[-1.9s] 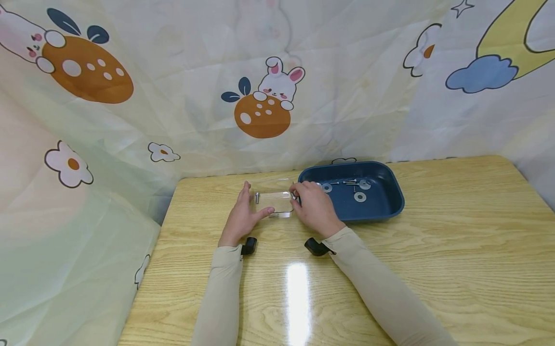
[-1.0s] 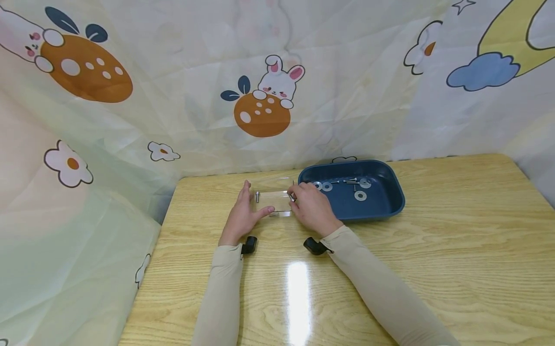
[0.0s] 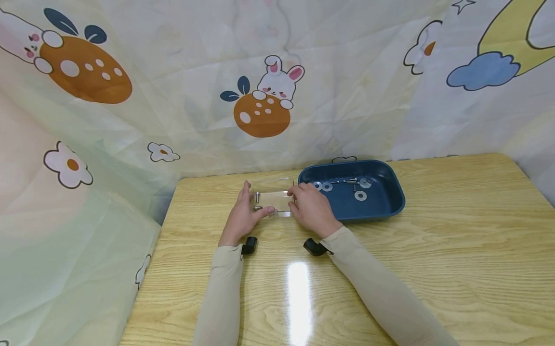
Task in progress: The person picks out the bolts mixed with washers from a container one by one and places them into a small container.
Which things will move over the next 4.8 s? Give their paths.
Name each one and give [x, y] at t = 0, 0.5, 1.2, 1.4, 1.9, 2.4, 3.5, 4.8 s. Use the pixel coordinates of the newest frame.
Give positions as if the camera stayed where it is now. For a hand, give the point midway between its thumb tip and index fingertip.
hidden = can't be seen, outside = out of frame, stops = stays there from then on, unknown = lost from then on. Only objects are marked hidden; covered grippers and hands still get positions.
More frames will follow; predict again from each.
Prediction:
right hand: [291, 200] [296, 196] [308, 193] [312, 192] [325, 190] [337, 187] [354, 188] [358, 189]

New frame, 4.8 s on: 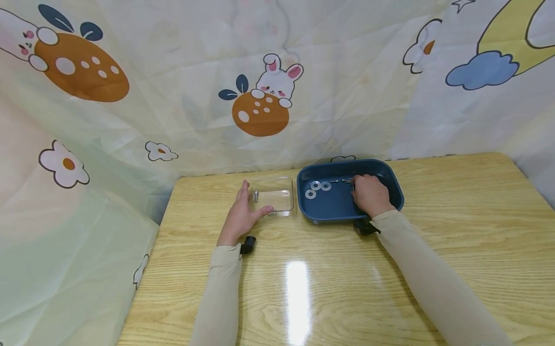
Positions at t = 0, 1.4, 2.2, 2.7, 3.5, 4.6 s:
small silver bolt: hidden [352, 184] [345, 183] [339, 184] [325, 187] [300, 195]
right hand: [357, 188] [356, 185] [348, 182] [340, 183] [325, 189] [300, 195]

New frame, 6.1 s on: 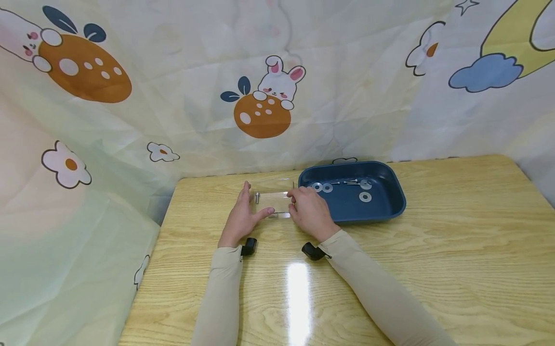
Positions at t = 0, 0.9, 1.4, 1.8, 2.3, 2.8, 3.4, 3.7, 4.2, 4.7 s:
small silver bolt: [292, 200] [272, 196] stops
right hand: [291, 201] [304, 194] [321, 188] [330, 189] [334, 187] [335, 186] [334, 189] [340, 187] stops

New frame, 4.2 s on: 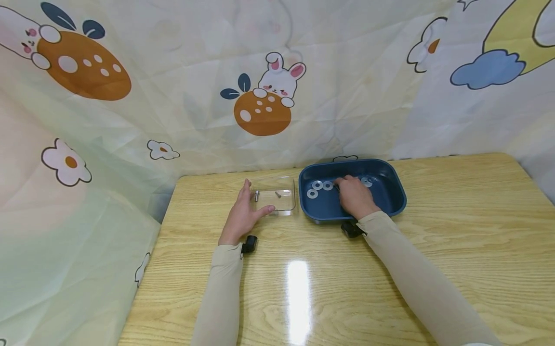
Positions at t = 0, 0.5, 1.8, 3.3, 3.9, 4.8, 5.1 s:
silver hex bolt: hidden [338, 182] [336, 182] [314, 187] [301, 190] [291, 194] [290, 195]
right hand: [342, 186] [342, 188] [336, 183] [310, 187] [297, 191] [288, 195] [288, 197]

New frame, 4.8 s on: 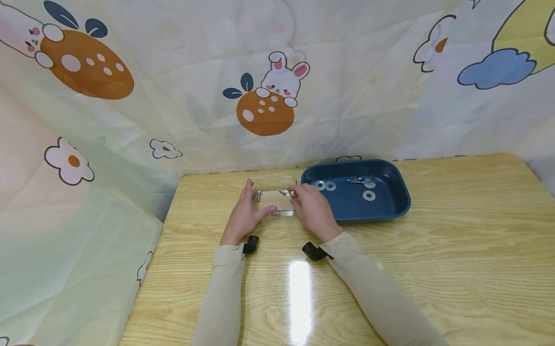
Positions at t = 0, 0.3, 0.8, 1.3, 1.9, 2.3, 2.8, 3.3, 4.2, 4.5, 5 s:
right hand: [291, 196] [291, 198] [291, 199] [293, 196] [307, 190] [317, 188] [334, 185] [347, 183] [357, 184] stops

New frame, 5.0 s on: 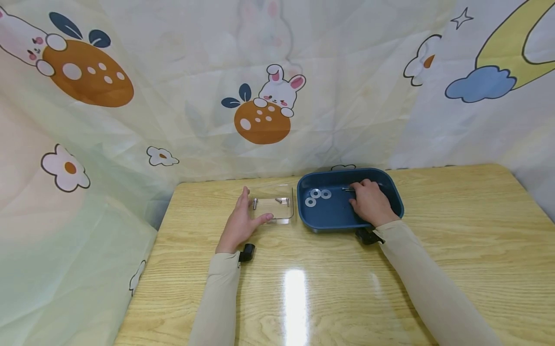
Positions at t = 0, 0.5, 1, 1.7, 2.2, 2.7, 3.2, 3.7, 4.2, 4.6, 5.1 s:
long silver bolt: [349, 189] [349, 189] [348, 193] [349, 196] [348, 195] [346, 193] [340, 192] [332, 194] [324, 195] [316, 195] [305, 198]
right hand: [354, 194] [355, 195] [356, 200] [356, 201] [354, 195] [351, 193] [345, 193] [338, 195] [328, 196] [320, 197] [309, 201]

